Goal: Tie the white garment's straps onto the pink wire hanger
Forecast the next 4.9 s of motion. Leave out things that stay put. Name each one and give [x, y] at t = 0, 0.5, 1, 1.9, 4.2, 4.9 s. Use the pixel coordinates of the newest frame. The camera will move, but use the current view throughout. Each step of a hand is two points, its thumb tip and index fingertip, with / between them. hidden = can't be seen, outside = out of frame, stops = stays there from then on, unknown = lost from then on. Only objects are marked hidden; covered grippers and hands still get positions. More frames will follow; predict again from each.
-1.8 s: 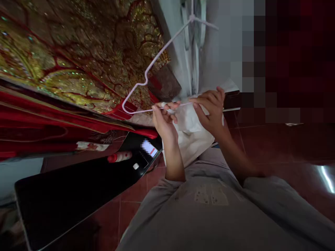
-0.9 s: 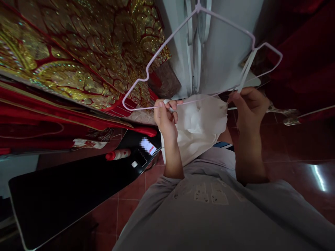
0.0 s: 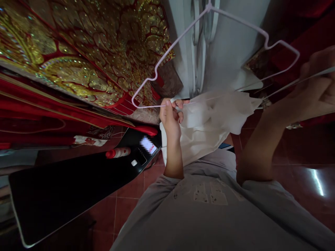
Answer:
white garment with straps: [204, 124] [196, 130] [192, 128] [192, 128] [199, 126] [196, 129]
left hand: [166, 96]/[173, 106] [170, 98]/[172, 101] [141, 111]/[141, 107] [170, 90]/[156, 86] [166, 96]/[165, 99] [169, 97]/[168, 98]
right hand: [313, 78]/outside [205, 103]/[202, 103] [211, 99]/[210, 100] [213, 99]/[209, 99] [252, 55]/[265, 38] [199, 106]/[193, 96]

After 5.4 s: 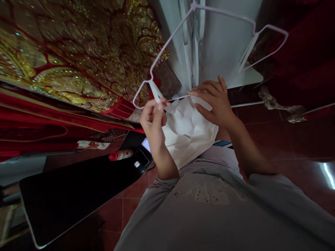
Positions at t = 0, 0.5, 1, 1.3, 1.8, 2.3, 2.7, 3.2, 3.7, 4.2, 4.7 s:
white garment with straps: [188, 129] [187, 128] [190, 129] [188, 130] [193, 126] [195, 126] [195, 125] [203, 121] [193, 129] [190, 128] [189, 130]
left hand: [159, 103]/[165, 101] [145, 101]/[134, 96] [150, 103]/[154, 102] [140, 108]/[150, 104] [160, 101]/[169, 106] [160, 98]/[168, 102] [161, 97]/[169, 102] [164, 98]/[172, 102] [168, 102]/[173, 103] [156, 114]/[158, 103] [150, 112]/[146, 106]
right hand: [194, 106]/[186, 94] [200, 107]/[193, 94] [197, 107]/[191, 94] [194, 110]/[189, 95] [218, 97]/[220, 87] [219, 92]/[225, 94] [237, 70]/[256, 35] [305, 66]/outside [207, 98]/[194, 96] stops

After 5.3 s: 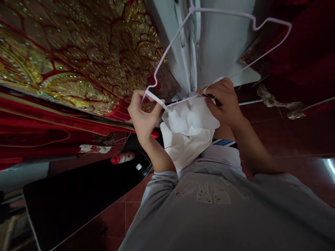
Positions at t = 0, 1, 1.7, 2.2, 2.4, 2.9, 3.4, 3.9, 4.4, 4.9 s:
pink wire hanger: [202, 53] [201, 53] [201, 55] [198, 57] [197, 57] [199, 56] [193, 56] [194, 55] [190, 59] [187, 61]
white garment with straps: [189, 129] [186, 127] [193, 126] [205, 119] [199, 122] [196, 123] [193, 127] [190, 129] [186, 127] [186, 129]
left hand: [164, 100]/[152, 99] [156, 89]/[153, 84] [151, 105]/[160, 114] [146, 104]/[154, 114] [144, 104]/[154, 114] [144, 103]/[155, 112] [149, 108]/[156, 107] [167, 112]/[173, 109] [96, 105]/[122, 85] [139, 105]/[152, 102]
right hand: [206, 100]/[197, 96] [204, 101]/[197, 96] [209, 101]/[200, 92] [301, 32]/[301, 22] unknown

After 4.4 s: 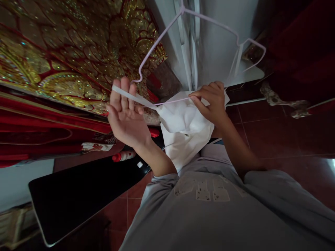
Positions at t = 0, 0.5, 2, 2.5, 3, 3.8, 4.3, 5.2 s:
pink wire hanger: [189, 57] [186, 59] [190, 59] [193, 57] [194, 56] [195, 54] [201, 51] [200, 52]
white garment with straps: [185, 127] [185, 128] [194, 126] [202, 119] [202, 120] [189, 128] stops
left hand: [94, 105]/[120, 84] [137, 105]/[151, 101] [157, 100]/[165, 108] [158, 101]/[167, 109] [160, 100]/[167, 108] [152, 114]/[151, 105] [147, 107]/[133, 97] [157, 102]/[158, 101]
right hand: [191, 98]/[190, 100] [189, 101]/[187, 100] [222, 91]/[222, 91] unknown

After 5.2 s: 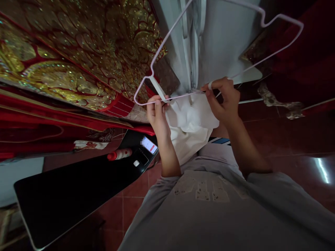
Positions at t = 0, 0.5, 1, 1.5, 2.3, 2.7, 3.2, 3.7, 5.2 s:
white garment with straps: [191, 125] [196, 122] [195, 122] [189, 127] [184, 129] [184, 127] [195, 122] [196, 123] [203, 119]
left hand: [156, 99]/[157, 98] [152, 96]/[153, 96] [158, 96]/[156, 99] [159, 96]/[155, 99] [128, 104]/[141, 93] [129, 104]/[127, 95] [156, 96]/[163, 102] [157, 95]/[162, 103] [158, 94]/[164, 103]
right hand: [207, 93]/[204, 93] [281, 55]/[284, 47] [271, 35]/[275, 16] [198, 99]/[191, 92] [194, 104]/[187, 93] [193, 104]/[187, 92] [228, 90]/[229, 79] [230, 82]/[227, 91] [245, 74]/[217, 63]

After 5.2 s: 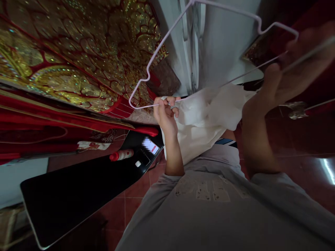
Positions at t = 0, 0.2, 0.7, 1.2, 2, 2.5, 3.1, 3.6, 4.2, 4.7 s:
pink wire hanger: [202, 51] [201, 52] [204, 48] [204, 47] [210, 47] [203, 53] [204, 52] [200, 53] [201, 52] [200, 50]
white garment with straps: [203, 120] [197, 128] [192, 128] [188, 128] [193, 127] [192, 127] [201, 121] [195, 123] [195, 123] [191, 127]
left hand: [159, 96]/[165, 105] [161, 95]/[166, 104] [160, 108]/[155, 105] [153, 107]/[139, 98] [163, 98]/[162, 99] [154, 102]/[155, 104] [155, 100]/[156, 103] [152, 98]/[154, 103] [154, 97]/[155, 102] [170, 108]/[171, 102]
right hand: [244, 75]/[217, 65] [205, 101]/[195, 96] [204, 97]/[195, 98] [205, 97]/[196, 98] [203, 98]/[196, 97] [228, 96]/[219, 85] [286, 47]/[300, 23] [232, 78]/[256, 27] [230, 84]/[241, 48] [196, 101]/[189, 92]

